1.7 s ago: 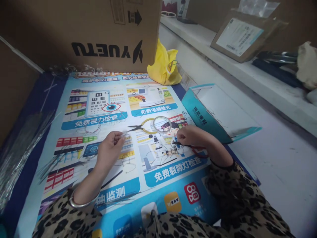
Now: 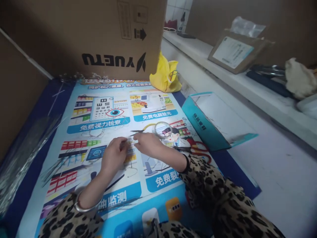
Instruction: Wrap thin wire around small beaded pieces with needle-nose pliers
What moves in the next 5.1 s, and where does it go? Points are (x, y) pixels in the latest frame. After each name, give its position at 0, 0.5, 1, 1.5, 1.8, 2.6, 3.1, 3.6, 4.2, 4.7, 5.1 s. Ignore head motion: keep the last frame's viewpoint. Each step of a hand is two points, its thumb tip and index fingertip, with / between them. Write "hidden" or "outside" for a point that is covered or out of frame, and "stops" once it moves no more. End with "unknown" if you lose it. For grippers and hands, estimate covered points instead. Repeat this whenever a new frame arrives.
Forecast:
small beaded wire piece: (130, 141) (128, 141) (128, 141) (129, 141) (129, 142) (129, 142) (141, 149) (138, 152) (139, 149) (137, 147) (137, 147)
left hand: (126, 145)/(127, 140) (128, 144)/(127, 141) (129, 144)/(127, 141) (128, 144)/(127, 141) (127, 144)/(127, 141) (127, 142)/(128, 142) (139, 150)/(139, 153) (132, 154)/(136, 155) (136, 151)/(136, 155) (134, 146)/(135, 151) (136, 147)/(134, 153)
right hand: (137, 143)/(136, 141) (189, 128)/(185, 131) (186, 125)/(183, 126) (185, 128)/(184, 127) (184, 121)/(185, 123) (171, 128)/(172, 129) (147, 145)/(147, 147) (140, 158)/(139, 151) (142, 148)/(140, 152) (139, 146)/(140, 150) (138, 146)/(141, 148)

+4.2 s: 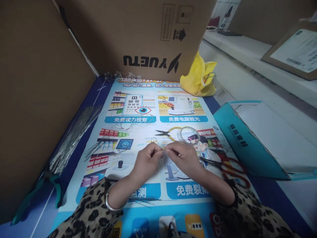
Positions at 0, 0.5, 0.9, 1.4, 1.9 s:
small beaded wire piece: (164, 151) (163, 148) (163, 148) (162, 149) (152, 138)
left hand: (162, 151)/(161, 155) (161, 147)/(160, 152) (163, 148)/(159, 153) (163, 148)/(159, 154) (151, 141)/(148, 141)
right hand: (168, 150)/(165, 154) (166, 147)/(165, 152) (165, 147)/(166, 150) (163, 148)/(165, 150) (229, 138)/(226, 142)

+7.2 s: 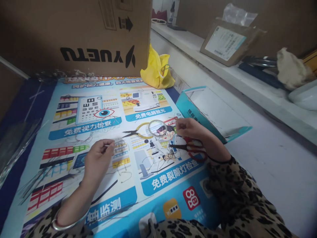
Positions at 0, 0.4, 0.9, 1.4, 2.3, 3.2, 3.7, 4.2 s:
small beaded wire piece: hidden (134, 151) (129, 149) (127, 151) (124, 150) (124, 148) stops
right hand: (179, 132)/(179, 133) (143, 151)/(140, 156) (134, 148)/(134, 152) (131, 149)/(128, 153) (124, 148)/(127, 148) (123, 152)/(126, 150) (124, 154)/(124, 151) (139, 135)/(137, 129)

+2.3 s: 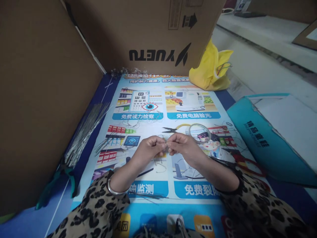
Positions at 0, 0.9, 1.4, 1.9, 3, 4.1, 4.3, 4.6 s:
yellow-handled needle-nose pliers: (178, 130) (178, 130) (178, 130) (176, 130) (180, 132) (173, 139) stops
small beaded wire piece: (166, 145) (166, 143) (164, 141) (165, 141) (167, 141) (158, 140) stops
left hand: (168, 144)/(165, 146) (166, 143)/(163, 146) (166, 142)/(162, 143) (163, 138)/(158, 139) (160, 136)/(158, 140) (155, 133)/(154, 138) stops
right hand: (167, 143)/(169, 144) (165, 146)/(167, 145) (164, 147)/(164, 145) (178, 135)/(177, 128) (176, 134)/(179, 132) (175, 141)/(169, 137) stops

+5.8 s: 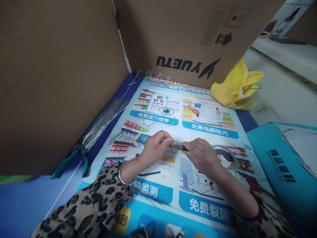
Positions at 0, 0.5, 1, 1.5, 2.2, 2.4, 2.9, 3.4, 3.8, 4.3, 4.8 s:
yellow-handled needle-nose pliers: (187, 148) (189, 148) (184, 152) (184, 152) (182, 154) (182, 154) (183, 153) (182, 153) (183, 152) (183, 154) (190, 147)
left hand: (171, 138)/(173, 142) (169, 138)/(169, 141) (171, 144)/(169, 147) (171, 143)/(168, 147) (171, 144)/(168, 149) (172, 144)/(168, 148) (171, 140)/(168, 145) (172, 142)/(168, 146) (171, 141)/(168, 145) (171, 146)/(171, 149) (165, 142)/(165, 145)
right hand: (184, 152)/(182, 145) (184, 151)/(183, 144) (187, 153)/(177, 148) (188, 153)/(179, 148) (186, 155)/(178, 149) (186, 155)/(178, 149) (186, 154)/(179, 148) (185, 154)/(178, 149) (184, 154)/(178, 148) (179, 156)/(178, 152) (187, 148)/(187, 148)

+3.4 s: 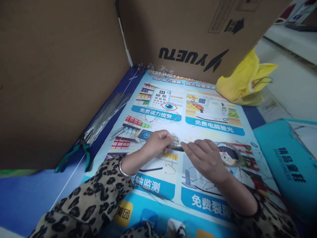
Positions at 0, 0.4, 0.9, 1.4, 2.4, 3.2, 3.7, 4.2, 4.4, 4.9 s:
yellow-handled needle-nose pliers: (185, 149) (186, 149) (186, 151) (192, 144) (190, 146) (192, 139) (191, 141) (194, 144) stops
small beaded wire piece: (175, 141) (175, 141) (177, 144) (173, 141) (172, 141) (169, 139) stops
left hand: (175, 138)/(171, 142) (174, 137)/(170, 142) (174, 142)/(174, 145) (168, 139)/(168, 142) (164, 143)/(166, 142) (163, 139)/(163, 139) (166, 140)/(165, 141) stops
right hand: (189, 150)/(181, 146) (188, 151)/(181, 145) (182, 153)/(181, 148) (190, 145)/(190, 145) (189, 149)/(190, 147) (191, 143)/(193, 137) (193, 144)/(193, 140) (274, 154)/(262, 152) (266, 154)/(256, 150) (266, 139)/(257, 141)

